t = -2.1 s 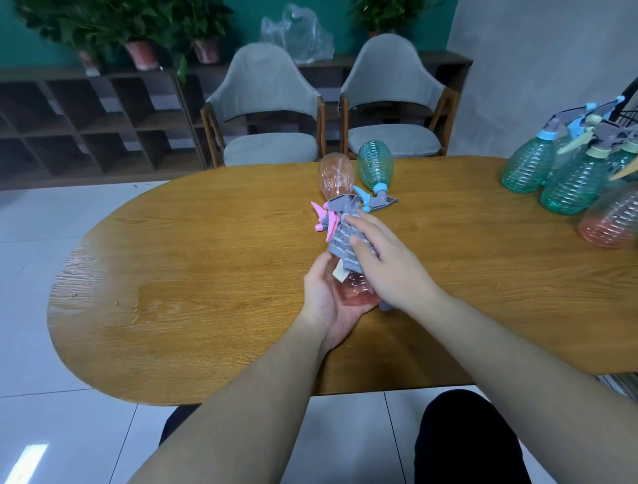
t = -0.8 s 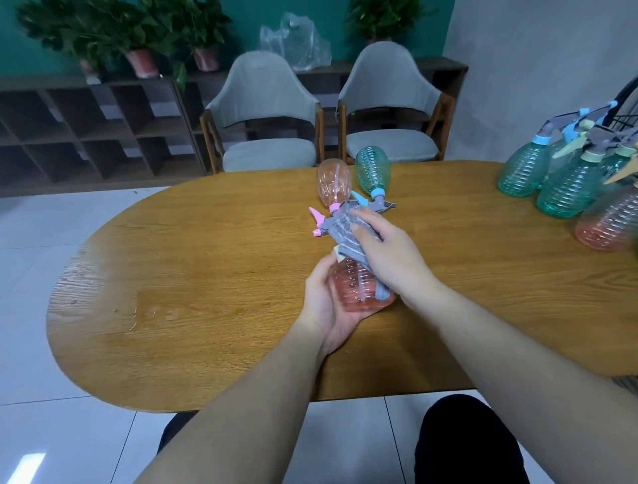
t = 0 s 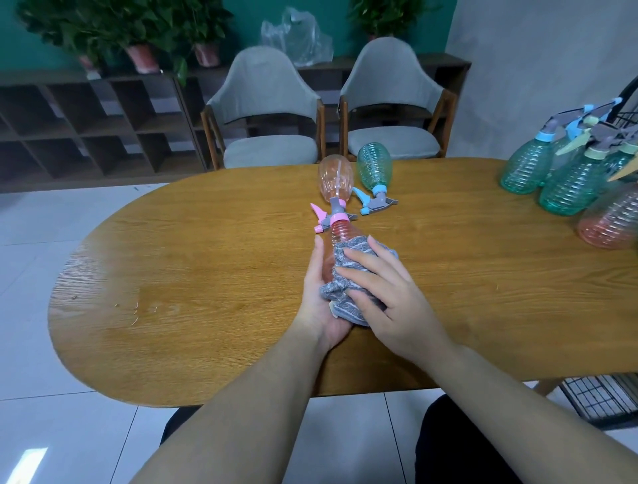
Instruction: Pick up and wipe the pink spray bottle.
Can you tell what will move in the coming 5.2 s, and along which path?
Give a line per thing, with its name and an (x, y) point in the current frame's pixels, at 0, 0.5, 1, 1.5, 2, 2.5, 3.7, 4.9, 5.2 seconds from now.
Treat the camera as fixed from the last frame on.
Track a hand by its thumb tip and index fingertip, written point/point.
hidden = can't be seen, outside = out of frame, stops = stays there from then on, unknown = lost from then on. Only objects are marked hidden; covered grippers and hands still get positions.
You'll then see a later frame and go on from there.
ribbed pink spray bottle: (346, 256) (358, 265) (348, 270) (345, 255) (354, 270) (344, 268) (352, 261) (400, 216) (433, 212)
gray striped cloth: (354, 279) (374, 245) (343, 258) (352, 277) (360, 255) (341, 258) (359, 244) (430, 284) (495, 271)
left hand: (325, 236)/(373, 249) (348, 245)/(374, 249) (335, 252)/(363, 248) (321, 238)/(374, 252) (345, 244)/(371, 248) (331, 249)/(362, 245) (337, 244)/(373, 246) (435, 239)/(409, 219) (473, 232)/(431, 209)
right hand: (352, 286)/(337, 265) (380, 217)/(368, 204) (344, 252)/(328, 238) (347, 295)/(325, 281) (363, 233)/(350, 216) (341, 252)/(327, 231) (364, 221)/(351, 212) (450, 212)/(413, 233) (492, 231)/(481, 243)

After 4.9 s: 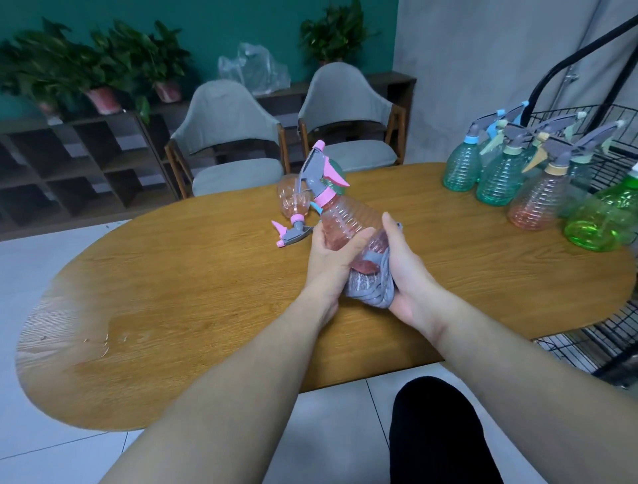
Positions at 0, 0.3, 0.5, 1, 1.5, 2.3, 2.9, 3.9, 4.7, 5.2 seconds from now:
ribbed pink spray bottle: (345, 223) (371, 216) (406, 212) (511, 215) (547, 216) (554, 238) stops
smooth pink spray bottle: (293, 202) (293, 202) (293, 202) (293, 202) (293, 202) (293, 202) (293, 202) (282, 225) (297, 275) (291, 279)
gray striped cloth: (373, 278) (428, 260) (485, 247) (597, 260) (619, 267) (514, 250) (395, 226) (378, 231) (322, 241) (327, 270)
left hand: (373, 239)/(351, 224) (406, 229)/(371, 213) (444, 226)/(405, 209) (556, 238)/(518, 209) (610, 241)/(538, 206) (487, 218)/(468, 214) (322, 219)/(338, 217) (286, 236)/(296, 206) (312, 295)/(288, 266) (307, 291)/(282, 263)
right hand: (379, 214)/(355, 236) (420, 226)/(414, 238) (475, 233)/(475, 227) (600, 244)/(601, 239) (626, 253)/(623, 249) (519, 235)/(512, 232) (394, 211)/(391, 213) (377, 219)/(373, 218) (331, 248)/(315, 219) (346, 285)/(327, 240)

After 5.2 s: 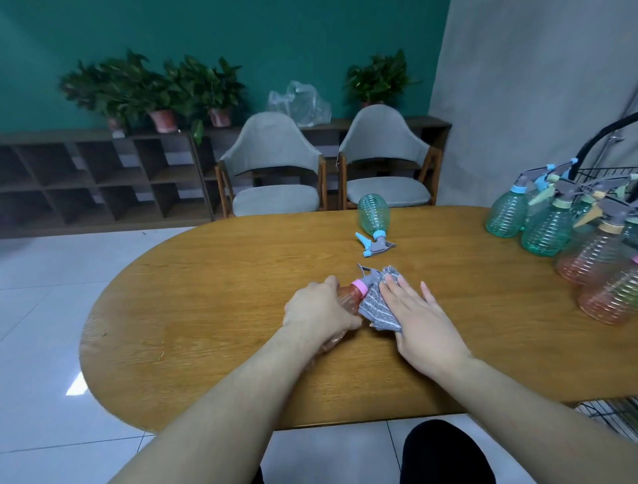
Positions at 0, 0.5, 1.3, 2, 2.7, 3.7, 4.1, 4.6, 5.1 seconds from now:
smooth pink spray bottle: (342, 306) (333, 302) (323, 304) (345, 323) (336, 314) (331, 318) (336, 322) (334, 314) (333, 309)
gray striped cloth: (381, 301) (363, 293) (388, 306) (392, 263) (373, 286) (318, 263) (313, 277) (336, 265) (327, 259)
left hand: (359, 320)/(334, 290) (361, 312)/(327, 293) (355, 303)/(316, 280) (366, 308)/(366, 307) (340, 288)/(359, 307) (327, 287)/(349, 293) (332, 293)/(349, 298) (328, 286)/(352, 300) (322, 278)/(347, 287)
right hand: (398, 318)/(383, 272) (379, 315)/(367, 265) (388, 295)/(375, 292) (395, 267)/(387, 258) (375, 283)/(363, 285) (320, 277)/(310, 246) (322, 282)/(312, 278) (329, 257)/(319, 265) (317, 262)/(314, 274)

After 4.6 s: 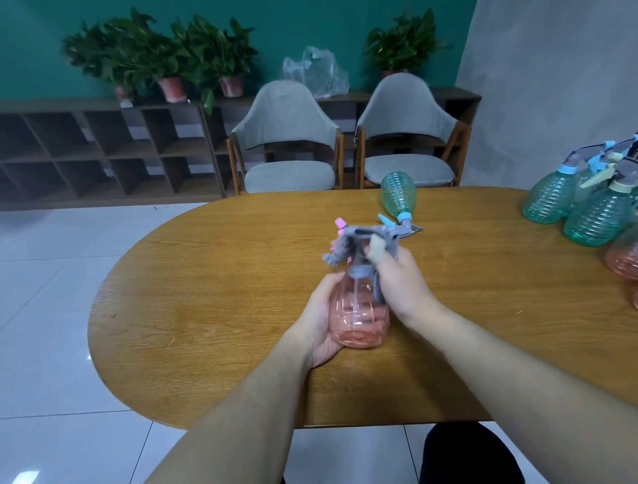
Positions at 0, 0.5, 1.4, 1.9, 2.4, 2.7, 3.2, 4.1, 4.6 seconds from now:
smooth pink spray bottle: (358, 304) (357, 299) (349, 294) (352, 301) (337, 295) (343, 294) (348, 292) (344, 286) (347, 290)
gray striped cloth: (365, 251) (352, 244) (345, 292) (339, 270) (339, 302) (348, 284) (342, 264) (349, 278) (343, 262)
left hand: (352, 274)/(378, 290) (346, 265)/(373, 275) (342, 270)/(367, 274) (339, 271)/(368, 278) (327, 260)/(357, 272) (334, 265)/(365, 274) (340, 267)/(366, 272) (337, 265)/(364, 272) (338, 271)/(362, 271)
right hand: (357, 243)/(345, 251) (342, 247)/(337, 259) (355, 281)/(342, 256) (350, 258)/(339, 241) (346, 309)/(329, 277) (359, 274)/(346, 249) (349, 255)/(340, 236) (358, 266)/(347, 242) (352, 252)/(349, 228)

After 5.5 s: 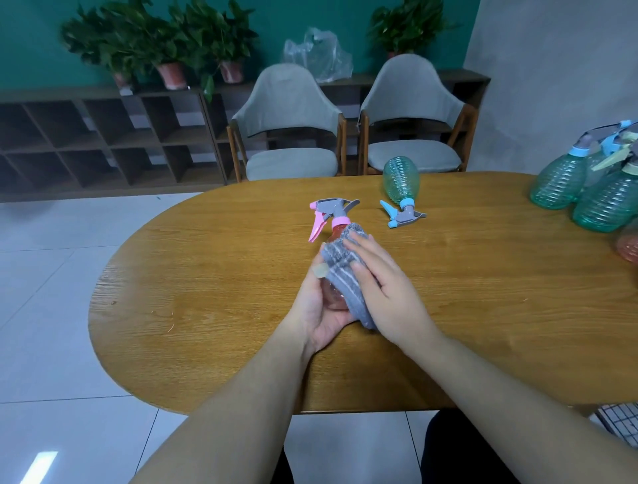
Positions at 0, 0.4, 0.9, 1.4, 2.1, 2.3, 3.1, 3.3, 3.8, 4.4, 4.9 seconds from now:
smooth pink spray bottle: (339, 271) (354, 275) (333, 274) (345, 269) (338, 275) (331, 272) (351, 268) (354, 274) (341, 269) (352, 272) (341, 270)
gray striped cloth: (347, 273) (357, 251) (335, 281) (342, 279) (331, 266) (323, 282) (362, 240) (341, 248) (339, 281) (354, 244) (331, 271)
left hand: (332, 249)/(363, 259) (345, 255)/(367, 258) (324, 254)/(356, 259) (332, 249)/(362, 259) (328, 257)/(355, 260) (315, 245)/(357, 252) (336, 250)/(364, 259) (338, 254)/(363, 256) (318, 246)/(363, 260) (337, 247)/(367, 263) (328, 259)/(358, 260)
right hand: (355, 261)/(342, 237) (364, 225)/(357, 210) (341, 278)/(322, 258) (349, 274)/(334, 251) (334, 259)/(321, 234) (330, 284)/(312, 254) (368, 216)/(355, 200) (344, 231)/(336, 210) (333, 297)/(312, 281) (359, 221)/(346, 206) (335, 268)/(321, 245)

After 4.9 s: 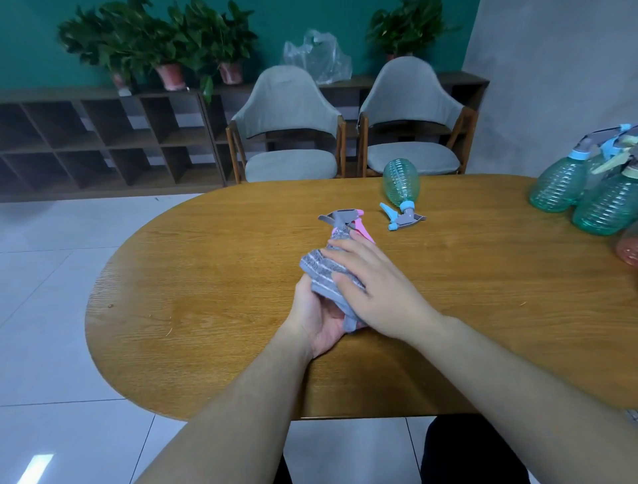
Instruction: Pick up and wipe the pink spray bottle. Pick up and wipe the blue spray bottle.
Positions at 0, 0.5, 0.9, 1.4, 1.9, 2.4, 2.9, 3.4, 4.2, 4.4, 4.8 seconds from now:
smooth pink spray bottle: (342, 273) (340, 272) (362, 281) (329, 271) (369, 263) (434, 241) (561, 259) outside outside stops
gray striped cloth: (332, 274) (349, 289) (363, 245) (336, 283) (409, 259) (467, 301) outside outside outside (610, 300) (505, 243)
left hand: (329, 262)/(359, 264) (337, 255)/(357, 265) (350, 260)/(371, 268) (320, 255)/(351, 266) (352, 234)/(399, 241) (458, 240)/(436, 237) (597, 264)/(562, 253) outside outside/(612, 267) (561, 258)/(546, 248) (425, 215)/(441, 212)
right hand: (337, 271)/(322, 248) (356, 277)/(342, 251) (371, 222)/(359, 208) (338, 285)/(340, 242) (429, 239)/(401, 235) (480, 238)/(446, 255) outside outside outside (617, 277)/(605, 281) (508, 225)/(501, 231)

